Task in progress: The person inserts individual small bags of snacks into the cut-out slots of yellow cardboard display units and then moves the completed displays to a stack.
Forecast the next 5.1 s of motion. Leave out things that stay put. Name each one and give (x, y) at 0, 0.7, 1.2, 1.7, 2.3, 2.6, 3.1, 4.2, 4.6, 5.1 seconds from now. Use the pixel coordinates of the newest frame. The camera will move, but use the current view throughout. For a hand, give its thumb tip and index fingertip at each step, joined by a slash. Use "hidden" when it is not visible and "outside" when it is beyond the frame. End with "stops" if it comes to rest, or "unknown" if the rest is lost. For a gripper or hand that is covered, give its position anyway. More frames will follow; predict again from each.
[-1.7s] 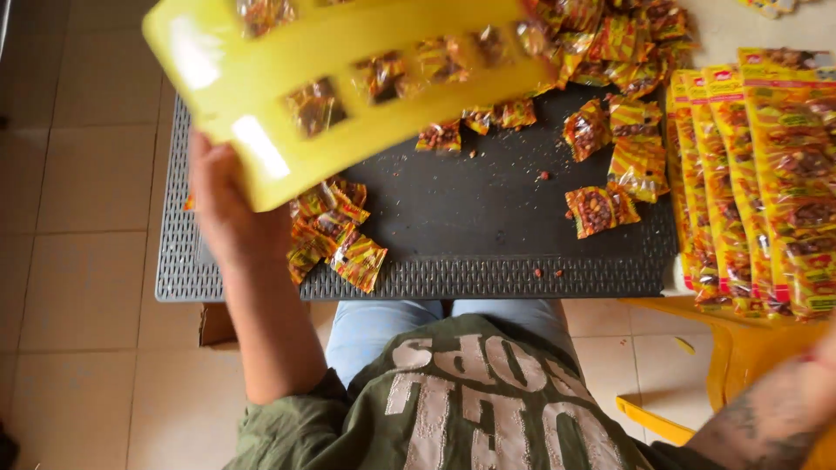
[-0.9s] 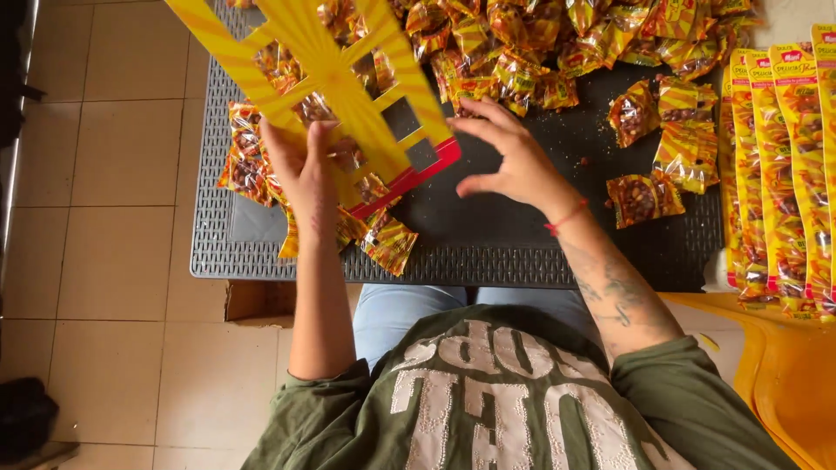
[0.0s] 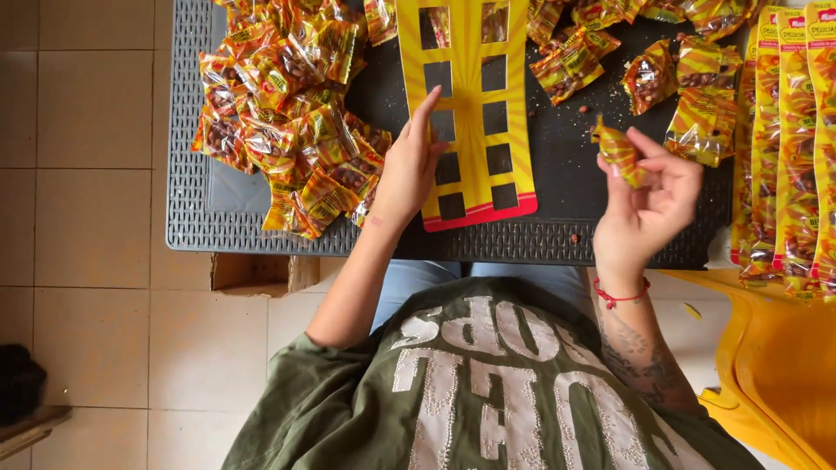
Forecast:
small yellow snack bag: (618, 154) (515, 212) (505, 199) (509, 199) (515, 215) stops
small yellow snack bag: (572, 63) (572, 63) (572, 63) (559, 65) (552, 125) (556, 134) (544, 153) (498, 170) (505, 175) (511, 199)
small yellow snack bag: hidden hidden hidden hidden (580, 46) (580, 46) (580, 46) (580, 46) (574, 38) (546, 87)
left hand: (438, 145)/(436, 89) (507, 194)/(515, 188) (488, 176)/(475, 180) (539, 242)/(526, 205) (529, 141)/(514, 131) (528, 153)/(518, 149) (526, 167)/(516, 147) (466, 149)/(472, 119) (530, 190)/(519, 178) (556, 112)/(558, 102)
right hand: (617, 164)/(643, 166) (526, 198)/(533, 187) (515, 177)/(518, 172) (540, 93)/(553, 63) (551, 139)/(553, 130) (588, 127)/(569, 135) (583, 133)/(623, 121) (504, 144)/(508, 140) (546, 76)/(558, 45) (576, 126)/(555, 120)

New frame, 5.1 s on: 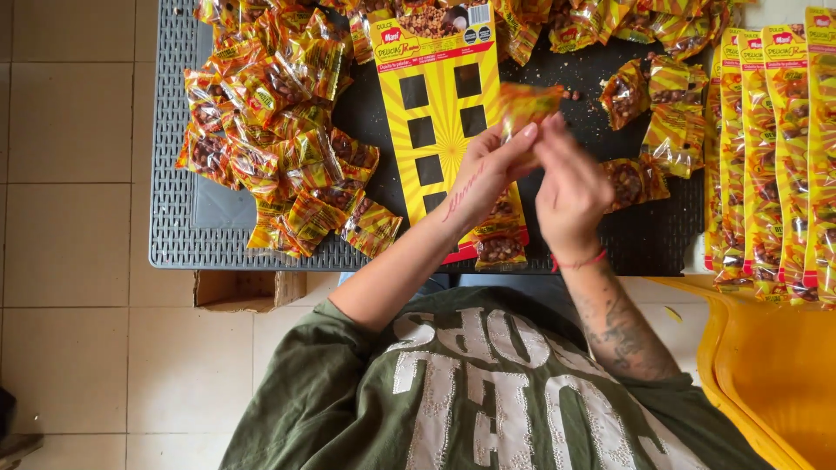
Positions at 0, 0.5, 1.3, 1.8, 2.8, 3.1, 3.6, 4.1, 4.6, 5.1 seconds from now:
small yellow snack bag: (526, 107) (556, 153) (493, 206) (490, 169) stops
small yellow snack bag: (579, 29) (579, 29) (579, 29) (579, 29) (518, 171) (496, 159) (486, 154) (483, 131) stops
small yellow snack bag: hidden hidden hidden hidden (580, 52) (580, 52) (580, 52) (580, 52) (544, 38) (573, 108)
left hand: (536, 129)/(538, 118) (554, 184)/(533, 163) (477, 188)/(467, 162) (475, 151)/(479, 154) (515, 133)/(516, 143) (496, 135)/(503, 147) (475, 129)/(466, 134) (481, 121)/(472, 116) (501, 124)/(475, 113) (537, 109)/(537, 120)
right hand: (556, 143)/(535, 137) (587, 148)/(600, 146) (500, 176)/(511, 157) (520, 100)/(527, 94) (544, 137)/(546, 133) (510, 148)/(533, 132) (498, 123)/(513, 109) (498, 74)/(515, 72) (567, 34)/(571, 54) (596, 109)/(640, 88)

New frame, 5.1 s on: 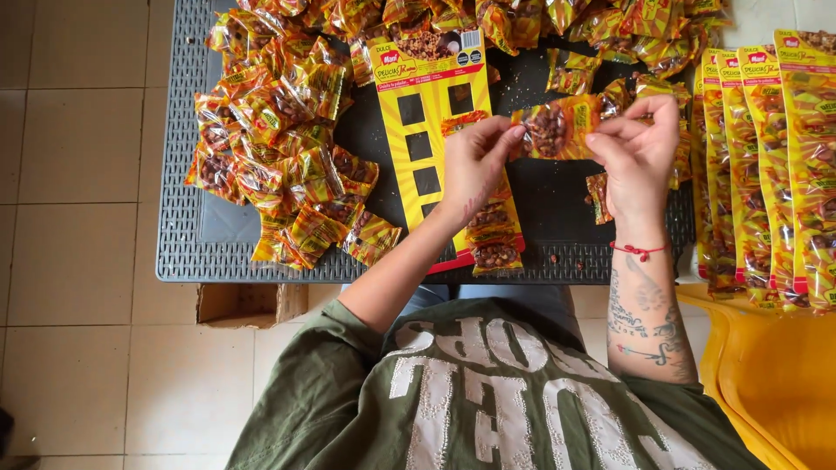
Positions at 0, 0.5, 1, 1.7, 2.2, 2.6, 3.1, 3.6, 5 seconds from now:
yellow slotted display card: (441, 146) (441, 146) (441, 146) (441, 147) (539, 149) (533, 120) (519, 129) stops
small yellow snack bag: (496, 252) (496, 252) (496, 252) (496, 252) (549, 270) (533, 235) (538, 242) stops
small yellow snack bag: (491, 221) (491, 221) (491, 221) (491, 221) (552, 233) (538, 203) (545, 205) stops
small yellow snack bag: (491, 192) (491, 192) (491, 192) (491, 192) (555, 197) (544, 171) stops
small yellow snack bag: (470, 141) (470, 141) (470, 141) (470, 141) (559, 166) (549, 132) (544, 141) stops
small yellow snack bag: (558, 129) (535, 164) (469, 135) (457, 113) (568, 120) (553, 90) (546, 100) stops
small yellow snack bag: hidden hidden hidden hidden (427, 77) (435, 59) (438, 139) (500, 202) (484, 222)
left hand: (526, 130)/(527, 141) (479, 108)/(484, 102) (448, 111)/(449, 117) (403, 70)/(374, 59) (479, 101)/(504, 76) (418, 75)/(446, 43) (427, 118)/(415, 115) (514, 233)/(501, 195) (421, 82)/(431, 48)
right hand: (582, 130)/(621, 111) (562, 152)/(578, 131) (479, 105)/(496, 89) (448, 98)/(476, 62) (565, 95)/(621, 100) (555, 66)/(580, 39) (448, 168)/(463, 137) (535, 190)/(527, 185) (458, 251)/(465, 222)

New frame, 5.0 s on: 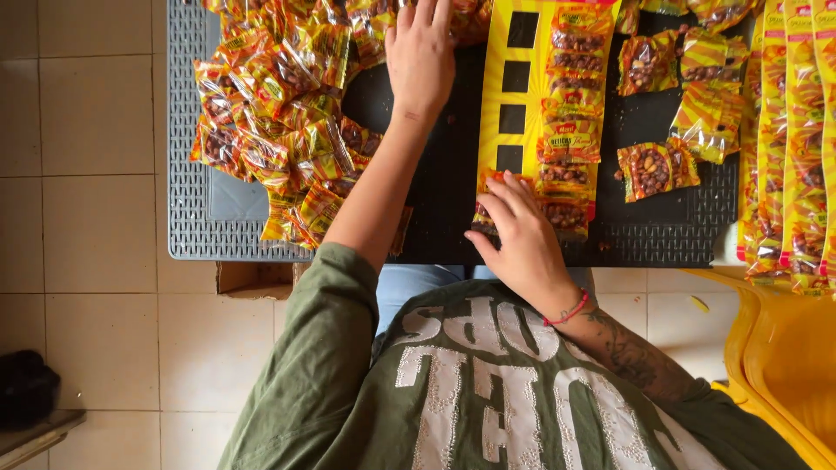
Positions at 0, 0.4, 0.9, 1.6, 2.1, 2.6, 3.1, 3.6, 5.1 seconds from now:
small yellow snack bag: (500, 202) (495, 230) stops
small yellow snack bag: hidden (517, 132) (501, 218) (508, 166) (507, 185) (499, 196) stops
small yellow snack bag: hidden (373, 35) (373, 35) (377, 30) (370, 26) (499, 152) (543, 171) (510, 199) (511, 155)
small yellow snack bag: hidden hidden hidden hidden (414, 29) (415, 44) (415, 44) (415, 44) (503, 166)
left hand: (433, 40)/outside (496, 111)/(488, 114) (506, 184)/(506, 181) (419, 74)/(423, 38) (354, 40)/(356, 3) (501, 183)/(477, 126) (535, 218)/(521, 161) (511, 165)/(511, 168) (483, 174)/(468, 126)
right hand: (472, 230)/(480, 198) (518, 159)/(539, 122) (523, 188)/(526, 183) (479, 177)/(484, 158) (475, 201)/(483, 166) (489, 149)/(494, 139) (567, 135)/(569, 143) (534, 162)/(538, 168) (492, 173)/(497, 150)

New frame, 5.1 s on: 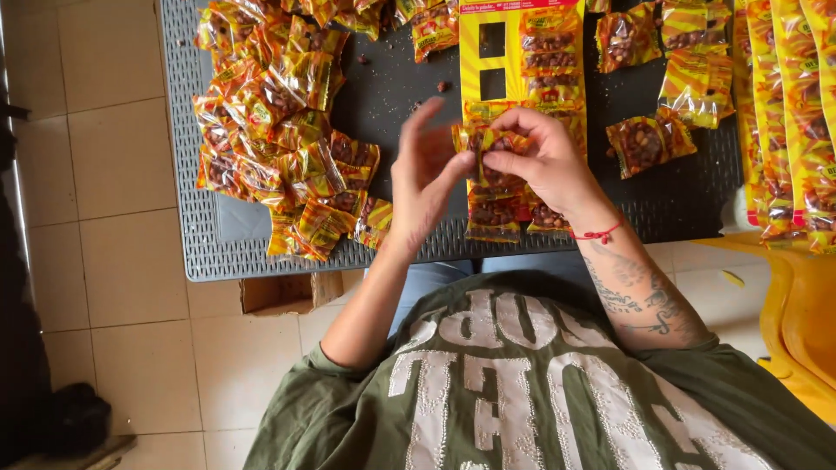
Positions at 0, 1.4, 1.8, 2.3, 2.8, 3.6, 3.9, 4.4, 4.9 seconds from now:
small yellow snack bag: (494, 124) (494, 124) (494, 124) (494, 124) (494, 124) (494, 124) (494, 124) (494, 124) (487, 149)
small yellow snack bag: (489, 150) (502, 178) (495, 115) (486, 82) (485, 87) (485, 87) (485, 87) (485, 87) (483, 110)
small yellow snack bag: (436, 31) (436, 31) (436, 31) (427, 7) (390, 23) (491, 134) (489, 76) (498, 53) (482, 58)
left hand: (472, 160)/(452, 115) (502, 169)/(495, 150) (485, 86)/(478, 96) (457, 39)/(441, 26) (398, 32)/(395, 40) (494, 116)/(488, 112) (477, 41)/(466, 48) (495, 20)/(465, 22) (476, 13)/(474, 14)
right hand: (482, 160)/(485, 136) (522, 156)/(524, 136) (511, 81)/(519, 70) (482, 87)/(486, 86) (476, 99)/(474, 85) (501, 109)/(503, 109) (504, 47)/(510, 49) (511, 27)/(520, 27) (559, 84)/(604, 41)

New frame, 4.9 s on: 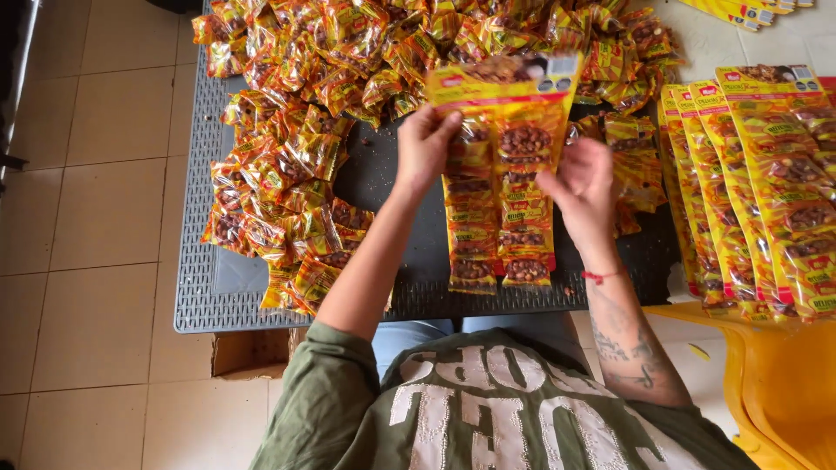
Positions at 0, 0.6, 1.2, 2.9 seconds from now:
yellow slotted display card: (503, 170) outside outside (808, 193)
small yellow snack bag: (526, 268) outside outside outside
small yellow snack bag: (525, 238) outside outside outside
small yellow snack bag: (525, 209) outside outside outside
small yellow snack bag: (524, 180) outside outside outside
small yellow snack bag: (525, 144) outside outside hidden
small yellow snack bag: (472, 272) (815, 306) outside (835, 294)
small yellow snack bag: (472, 243) (810, 249) outside (828, 258)
small yellow snack bag: (470, 215) (818, 200) outside (817, 222)
small yellow snack bag: (468, 185) (819, 147) outside (800, 181)
small yellow snack bag: (466, 146) (814, 87) (826, 127) (783, 139)
left hand: (462, 112)/(460, 112) (789, 51)/(777, 57) (776, 184)/(693, 156) (563, 164)/(571, 133)
right hand: (528, 169)/(561, 140) outside outside outside

